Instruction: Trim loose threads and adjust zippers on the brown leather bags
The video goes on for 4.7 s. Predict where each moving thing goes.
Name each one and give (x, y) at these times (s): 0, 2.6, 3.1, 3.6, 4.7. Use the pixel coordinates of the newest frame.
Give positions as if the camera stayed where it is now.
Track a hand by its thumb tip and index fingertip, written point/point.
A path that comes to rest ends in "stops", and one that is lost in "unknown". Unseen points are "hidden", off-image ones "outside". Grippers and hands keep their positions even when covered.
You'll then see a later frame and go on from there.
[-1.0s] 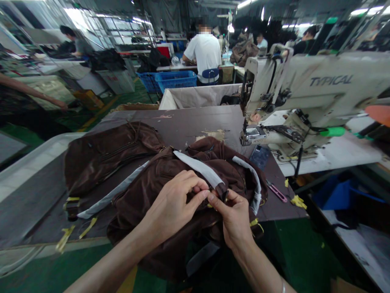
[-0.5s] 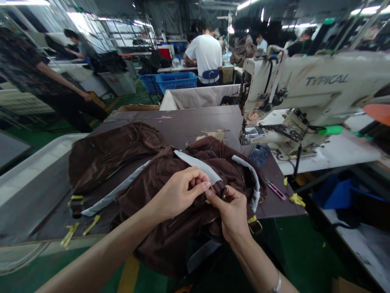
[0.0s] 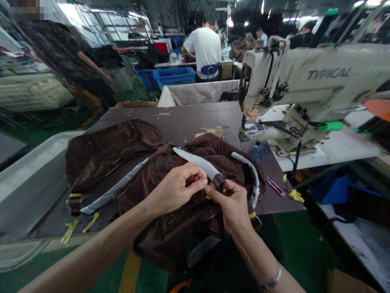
thin dark thread: (203, 188) hidden hidden (187, 209) (194, 195)
right hand: (207, 189)/(212, 190) (197, 199)/(202, 186) (196, 194)/(201, 184) (202, 191)/(206, 180) (201, 194)/(205, 182)

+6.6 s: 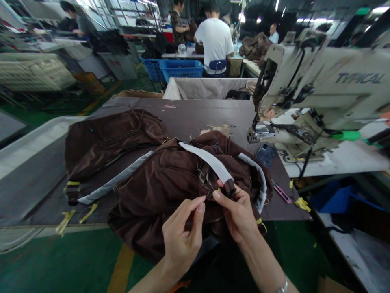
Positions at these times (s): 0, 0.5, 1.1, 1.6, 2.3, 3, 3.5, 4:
brown leather bag with grey-wrapped straps: (185, 195) (183, 194) (185, 193) (185, 193) (187, 195) (190, 200) (193, 203) (189, 206)
thin dark thread: (208, 195) (207, 195) hidden hidden hidden hidden (223, 182) (227, 174)
left hand: (202, 211)/(207, 200) (202, 207)/(205, 201) (200, 203)/(204, 201) (199, 202)/(203, 201) (200, 197)/(199, 200) (213, 184)/(213, 189) (225, 162)/(223, 166) (300, 117)/(283, 133)

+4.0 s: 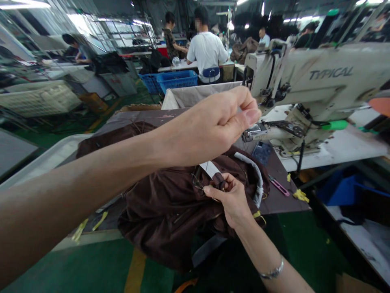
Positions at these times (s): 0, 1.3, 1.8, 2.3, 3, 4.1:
brown leather bag with grey-wrapped straps: (186, 201) (187, 202) (187, 202) (188, 201) (200, 199) (208, 200)
right hand: (205, 189)/(216, 183) (208, 188)/(215, 182) (204, 192)/(215, 187) (211, 183)/(219, 180) (240, 202)/(245, 177) unknown

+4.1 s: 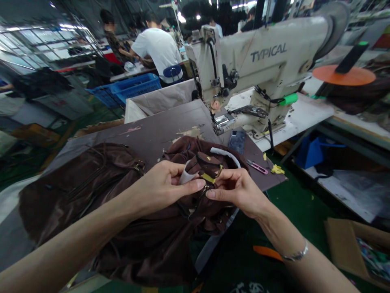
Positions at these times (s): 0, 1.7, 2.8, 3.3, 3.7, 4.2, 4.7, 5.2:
left hand: (207, 186)/(200, 189) (207, 199)/(198, 202) (204, 198)/(195, 201) (205, 199)/(191, 200) (205, 198)/(188, 198) (202, 199)/(187, 198) (204, 196)/(188, 200) (205, 198)/(191, 201)

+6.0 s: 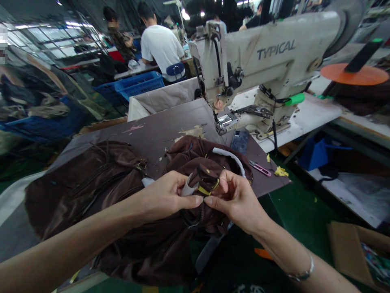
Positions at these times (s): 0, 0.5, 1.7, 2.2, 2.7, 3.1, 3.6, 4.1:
left hand: (207, 206)/(197, 205) (204, 203)/(193, 206) (202, 199)/(190, 206) (198, 197)/(191, 204) (200, 198)/(195, 203) (205, 199)/(194, 202) (201, 196)/(194, 200) unknown
right hand: (204, 205)/(226, 192) (205, 204)/(226, 191) (206, 205)/(227, 189) (208, 202)/(225, 188) (204, 206)/(223, 185) (203, 205)/(223, 185) (204, 201)/(224, 181) (207, 199)/(226, 184)

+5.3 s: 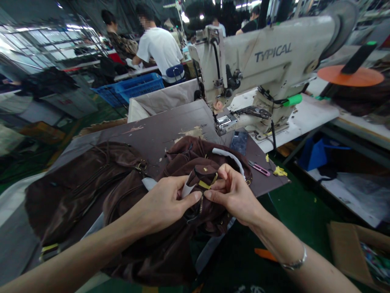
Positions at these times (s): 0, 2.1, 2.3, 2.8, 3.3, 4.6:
left hand: (201, 195)/(200, 198) (205, 191)/(204, 188) (205, 192)/(204, 187) (197, 195)/(195, 192) (196, 195)/(199, 184) (195, 196)/(192, 194)

